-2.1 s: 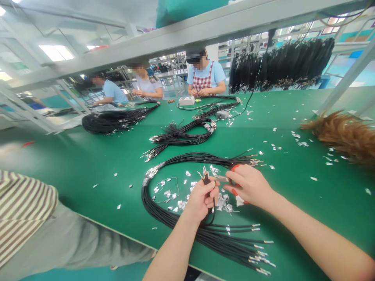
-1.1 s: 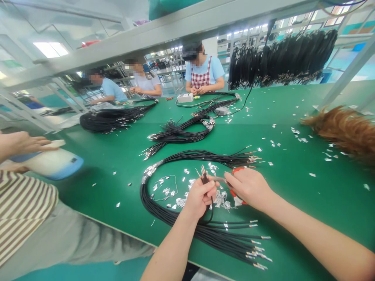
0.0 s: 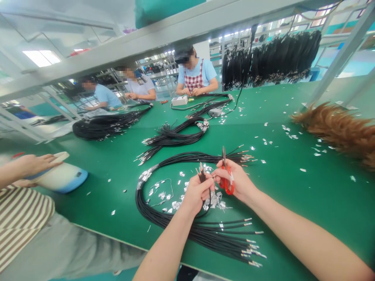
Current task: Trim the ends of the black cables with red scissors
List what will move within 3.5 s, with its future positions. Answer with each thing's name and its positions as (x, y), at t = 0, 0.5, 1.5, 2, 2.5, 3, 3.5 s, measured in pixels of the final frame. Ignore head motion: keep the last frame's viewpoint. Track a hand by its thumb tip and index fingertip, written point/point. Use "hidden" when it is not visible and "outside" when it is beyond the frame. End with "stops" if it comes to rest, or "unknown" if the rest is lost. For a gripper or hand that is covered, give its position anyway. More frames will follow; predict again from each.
left hand: (214, 178)/(211, 180) (209, 173)/(208, 175) (210, 178)/(207, 178) (209, 177)/(205, 178) (211, 177)/(205, 177) (213, 180)/(206, 180) (212, 181)/(206, 181)
right hand: (215, 169)/(219, 166) (218, 180)/(223, 173) (222, 180)/(226, 180) (223, 176)/(227, 180) (220, 176)/(224, 174) (222, 177)/(228, 177) (228, 177)/(230, 180)

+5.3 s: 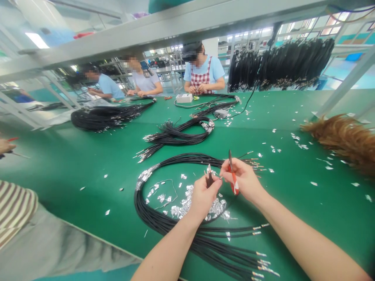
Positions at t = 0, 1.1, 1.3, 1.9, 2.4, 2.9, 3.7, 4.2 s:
red-handled scissors: (234, 176) (233, 176) (231, 177) (237, 189) (236, 192) (237, 177) (234, 195) (252, 211)
bunch of black cables: (209, 180) (208, 181) (208, 180) (205, 177) (208, 180) (210, 179) (223, 190) (220, 194)
left hand: (222, 180)/(219, 182) (219, 179)/(218, 184) (219, 179)/(218, 186) (216, 177)/(215, 180) (220, 180)/(217, 183) (223, 182)/(218, 185) (233, 202)/(225, 201) (236, 207)/(229, 207)
right hand: (223, 173)/(225, 169) (220, 172)/(226, 168) (221, 173)/(224, 172) (225, 191)/(230, 185) (221, 195)/(228, 189) (233, 183)/(229, 184) (235, 204)/(238, 209) (245, 205)/(242, 206)

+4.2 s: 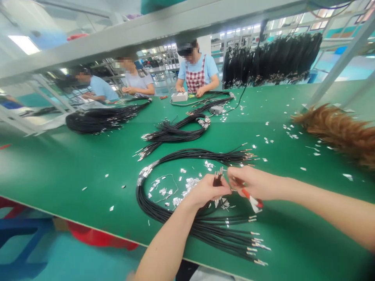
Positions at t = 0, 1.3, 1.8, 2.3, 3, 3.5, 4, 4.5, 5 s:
red-handled scissors: (246, 194) (215, 178) (215, 178) (228, 185) (235, 166) (233, 165) (233, 165) (234, 166) (231, 173)
bunch of black cables: (217, 182) (195, 169) (201, 166) (197, 165) (206, 165) (208, 168) (210, 171) (208, 171) (202, 169)
right hand: (240, 189)/(237, 190) (203, 173)/(214, 169) (205, 170)/(215, 169) (214, 183)/(215, 191) (223, 166)/(225, 162) (220, 163)/(223, 157) (220, 163)/(224, 156) (222, 165)/(226, 160) (219, 170)/(223, 165)

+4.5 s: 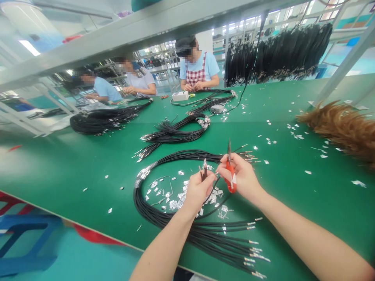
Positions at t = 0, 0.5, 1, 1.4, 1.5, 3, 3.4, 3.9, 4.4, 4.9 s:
red-handled scissors: (231, 170) (229, 177) (225, 182) (228, 182) (232, 178) (229, 191) (210, 183) (215, 182) (217, 178) (222, 183)
bunch of black cables: (204, 175) (199, 172) (196, 171) (193, 170) (191, 169) (191, 169) (192, 168) (184, 168) (191, 167) (189, 166)
left hand: (215, 174)/(214, 179) (210, 172)/(209, 178) (207, 169)/(205, 174) (205, 169)/(203, 173) (204, 169)/(202, 172) (205, 170)/(203, 170) (201, 169)/(199, 167) (194, 163)/(197, 163) (200, 166)/(202, 168) (198, 165)/(199, 168)
right hand: (219, 169)/(223, 163) (216, 173)/(220, 168) (213, 183)/(220, 177) (217, 182)/(223, 178) (220, 178)/(223, 173) (215, 193)/(222, 184) (195, 175)/(205, 171) (197, 180)/(207, 174) (200, 174)/(211, 170) (205, 180)/(210, 182)

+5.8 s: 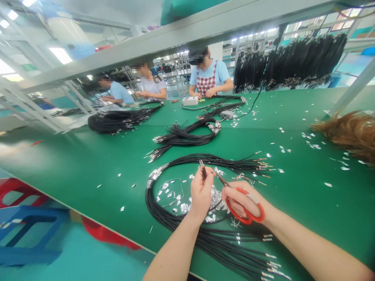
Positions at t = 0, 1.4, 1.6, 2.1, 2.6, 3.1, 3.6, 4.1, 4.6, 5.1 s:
red-handled scissors: (238, 199) (236, 182) (237, 182) (240, 183) (239, 181) (255, 164) (240, 169) (243, 171) (236, 173) (237, 173)
bunch of black cables: (204, 173) (210, 176) (210, 176) (212, 175) (210, 174) (216, 173) (218, 178) (216, 177) (214, 176) (213, 175)
left hand: (213, 173)/(214, 174) (222, 178)/(218, 176) (221, 178)/(217, 177) (222, 178)/(219, 177) (221, 177)/(217, 177) (221, 172)/(225, 175) (226, 177)/(224, 180) (226, 176)/(224, 180) (223, 174)/(222, 178) (223, 175)/(221, 178)
right hand: (222, 189)/(226, 201) (232, 180)/(236, 181) (233, 179)/(237, 182) (235, 182)/(239, 183) (244, 181)/(240, 183) (237, 163)/(241, 155) (225, 166)/(228, 160) (226, 172)/(232, 165) (223, 171)/(227, 165) (224, 170)/(229, 166)

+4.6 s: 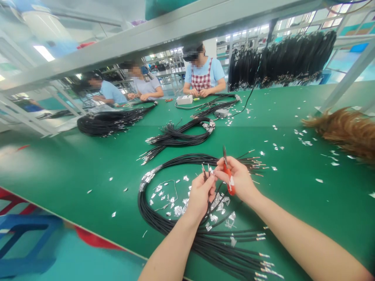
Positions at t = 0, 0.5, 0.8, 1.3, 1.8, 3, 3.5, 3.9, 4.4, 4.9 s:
red-handled scissors: (228, 173) (229, 174) (228, 175) (231, 176) (230, 177) (232, 188) (225, 178) (234, 196) (246, 198) (217, 189)
bunch of black cables: (206, 177) (205, 177) (208, 180) (204, 179) (206, 180) (201, 177) (210, 183) (217, 190) (216, 192) (199, 176)
left hand: (216, 174)/(215, 179) (215, 176)/(214, 179) (220, 180)/(215, 181) (216, 178)/(212, 180) (216, 179)/(213, 183) (209, 175)/(206, 177) (222, 186)/(219, 186) (227, 198)/(226, 198) (218, 185)/(220, 190) (204, 172)/(206, 172)
right hand: (215, 172)/(219, 165) (216, 170)/(221, 166) (219, 171)/(220, 169) (218, 173)/(222, 170) (219, 173)/(221, 171) (220, 187)/(226, 183) (223, 188)/(221, 193) (237, 197)/(232, 201) (237, 198)/(240, 188) (204, 182)/(214, 178)

